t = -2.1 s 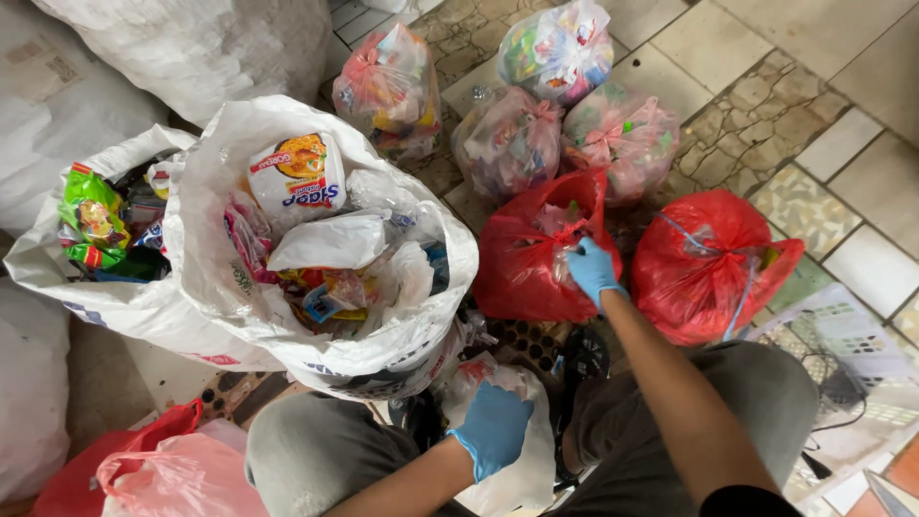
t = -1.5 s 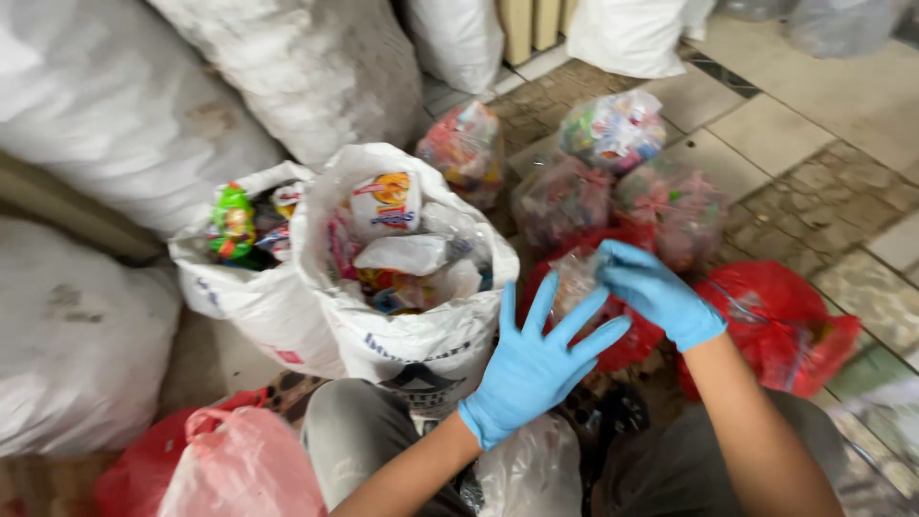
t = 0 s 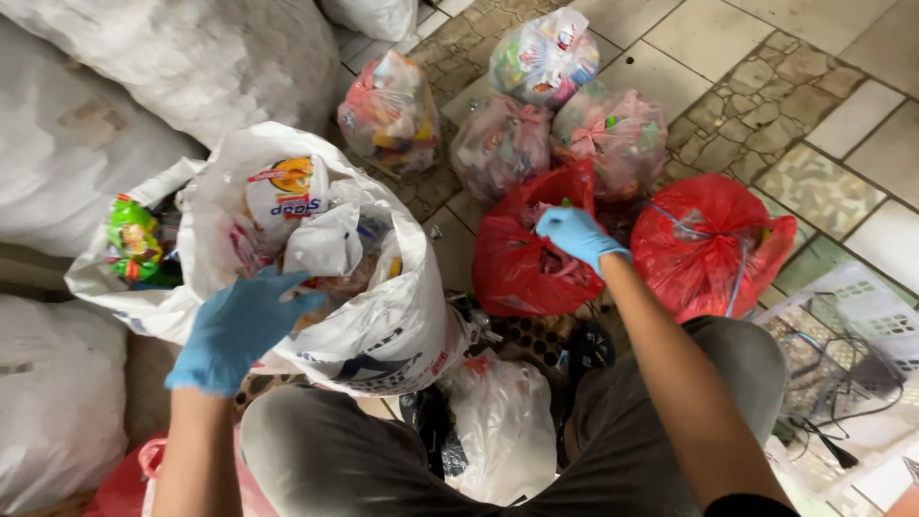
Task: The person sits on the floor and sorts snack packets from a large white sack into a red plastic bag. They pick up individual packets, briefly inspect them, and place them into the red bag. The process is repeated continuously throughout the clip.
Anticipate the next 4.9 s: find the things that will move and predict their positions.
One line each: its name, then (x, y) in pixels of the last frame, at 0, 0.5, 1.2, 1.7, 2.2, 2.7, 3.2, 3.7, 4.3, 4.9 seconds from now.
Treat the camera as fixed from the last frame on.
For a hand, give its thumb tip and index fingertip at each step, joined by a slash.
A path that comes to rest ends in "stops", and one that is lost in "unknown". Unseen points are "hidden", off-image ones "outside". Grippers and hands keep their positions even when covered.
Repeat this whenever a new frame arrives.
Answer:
clear wrapper with red and yellow print: hidden hidden hidden (582, 245) (454, 237) hidden hidden hidden hidden hidden
plain white packet: (323, 244) (323, 244) (323, 244) (323, 244) (323, 244) (327, 221) (304, 267) (311, 243) stops
left hand: (325, 300)/(313, 276) (492, 416)/(510, 399) (468, 402)/(469, 396) (481, 378)/(493, 354) (479, 303)/(468, 240) (305, 221)/(296, 209) (320, 284)/(313, 287) (312, 338)/(319, 337) (437, 333)/(431, 343) (495, 413)/(491, 402)
right hand: (543, 229)/(536, 230) (550, 280)/(544, 263) (544, 292)/(542, 291) (576, 232)/(575, 237) (497, 242)/(485, 234) (498, 219)/(463, 196) (517, 208)/(507, 201) (563, 258)/(562, 265) (552, 300)/(552, 303) (556, 302)/(559, 298)

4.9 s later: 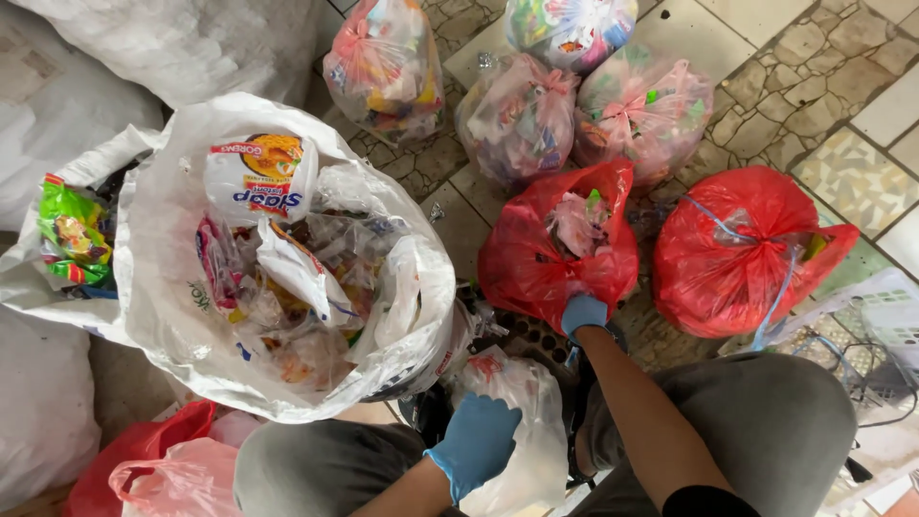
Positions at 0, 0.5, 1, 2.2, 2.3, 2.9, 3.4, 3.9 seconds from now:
left hand: (510, 441)/(505, 426) (503, 429)/(496, 414) (504, 426)/(497, 413) (509, 308)/(510, 310) (514, 318)/(513, 320) (265, 270)/(258, 273) (470, 322)/(471, 324) (473, 400)/(479, 404)
right hand: (570, 302)/(573, 296) (572, 303)/(573, 295) (571, 297)/(566, 277) (556, 322)/(526, 311) (559, 324)/(527, 314) (623, 211)/(600, 210) (613, 193)/(601, 197) (582, 277)/(588, 283)

